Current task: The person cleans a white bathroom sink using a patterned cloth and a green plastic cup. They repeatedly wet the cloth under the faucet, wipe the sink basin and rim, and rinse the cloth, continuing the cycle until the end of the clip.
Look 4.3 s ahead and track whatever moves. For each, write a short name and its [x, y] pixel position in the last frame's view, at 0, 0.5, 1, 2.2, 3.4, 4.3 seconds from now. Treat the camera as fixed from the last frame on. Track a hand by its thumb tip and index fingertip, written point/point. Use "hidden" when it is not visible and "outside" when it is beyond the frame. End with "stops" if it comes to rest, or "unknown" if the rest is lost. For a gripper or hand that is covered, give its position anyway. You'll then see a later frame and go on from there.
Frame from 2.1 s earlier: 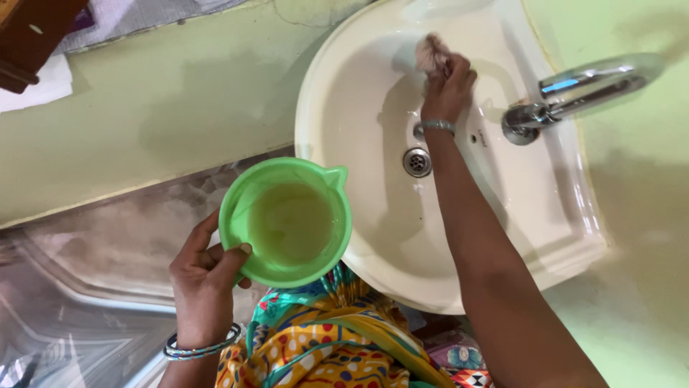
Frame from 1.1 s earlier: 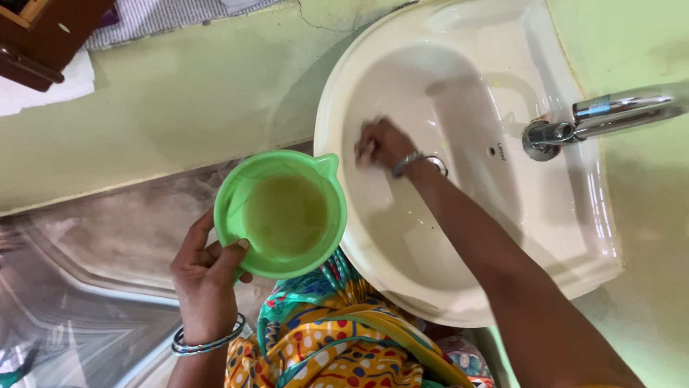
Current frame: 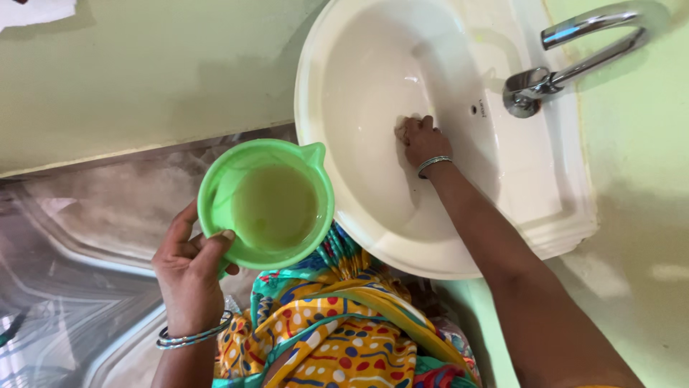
green plastic mug: [266, 204] [271, 206] [262, 201] [250, 205] [341, 192] [438, 216]
patterned pink cloth: [406, 128] [408, 133] [415, 138] [400, 98] [460, 272] hidden
left hand: [223, 235]/[207, 202] [228, 233]/[212, 199] [220, 231]/[204, 197] [208, 237]/[190, 204] [295, 210]/[284, 169] [394, 220]/[392, 172]
right hand: [407, 140]/[409, 123] [418, 139]/[418, 135] [428, 152]/[413, 141] [409, 117]/[401, 81] [473, 285]/[457, 269] [400, 211]/[398, 197]

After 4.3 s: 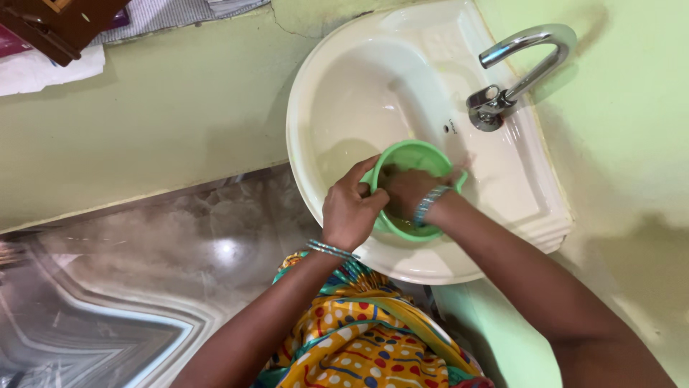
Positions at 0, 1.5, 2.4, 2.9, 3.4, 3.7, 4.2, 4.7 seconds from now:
green plastic mug: [415, 190] [389, 150] [394, 156] stops
patterned pink cloth: hidden [383, 154] [399, 138] [394, 148] [386, 154] [437, 97] [404, 153] [403, 138]
left hand: [377, 197]/[374, 158] [369, 154]/[356, 130] [373, 130]/[372, 125] [379, 135]/[384, 124] [378, 160]/[381, 114] [413, 155]/[413, 143] [417, 117]/[422, 94] [402, 94]/[409, 78]
right hand: [387, 202]/[385, 191] [383, 145]/[383, 141] [416, 130]/[424, 119] [405, 134]/[403, 127] [392, 139]/[391, 134] [469, 76]/[477, 65] [424, 168]/[432, 121] [393, 155]/[395, 141]

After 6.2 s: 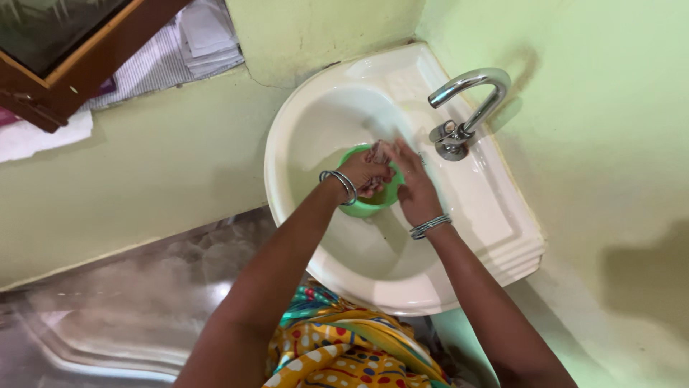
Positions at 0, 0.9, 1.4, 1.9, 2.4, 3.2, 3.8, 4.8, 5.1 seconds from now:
patterned pink cloth: [377, 164] hidden hidden hidden [351, 192] [225, 228] [215, 177] [277, 96] [277, 103]
left hand: [394, 172]/[389, 169] [381, 167]/[389, 128] [397, 168]/[402, 146] [400, 173]/[410, 147] [338, 194]/[332, 203] [212, 211]/[213, 193] [182, 177]/[186, 162] [291, 92]/[285, 80] [318, 78]/[308, 73]
right hand: [406, 188]/[392, 146] [391, 168]/[399, 158] [391, 178]/[389, 176] [392, 184]/[395, 181] [355, 215]/[357, 171] [284, 196]/[279, 179] [228, 154]/[232, 156] [297, 89]/[314, 69] [320, 67]/[344, 55]

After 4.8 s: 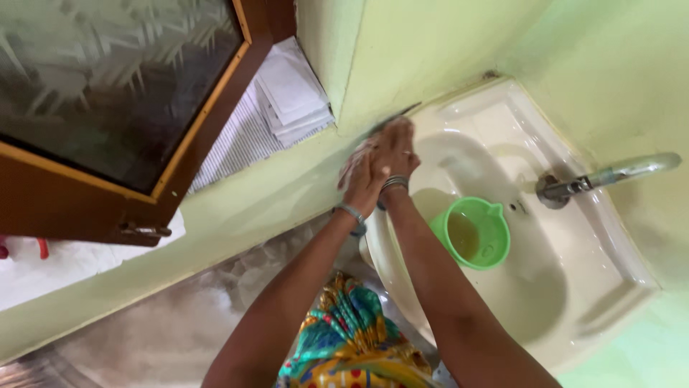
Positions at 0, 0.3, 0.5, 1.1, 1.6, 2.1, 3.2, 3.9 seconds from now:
patterned pink cloth: [358, 162] [360, 170] [361, 175] [365, 192] [392, 232] [444, 316] [584, 321] [596, 284]
left hand: [389, 169]/[371, 146] [406, 142]/[384, 128] [405, 145]/[381, 128] [385, 206]/[357, 190] [420, 258]/[397, 236] [486, 351]/[462, 318] [551, 376]/[556, 350] [525, 357]/[544, 319]
right hand: [376, 149]/[392, 126] [400, 124]/[425, 109] [392, 128]/[422, 109] [362, 193]/[369, 166] [394, 247]/[390, 219] [453, 325]/[451, 313] [623, 322]/[618, 310] [593, 291]/[616, 278]

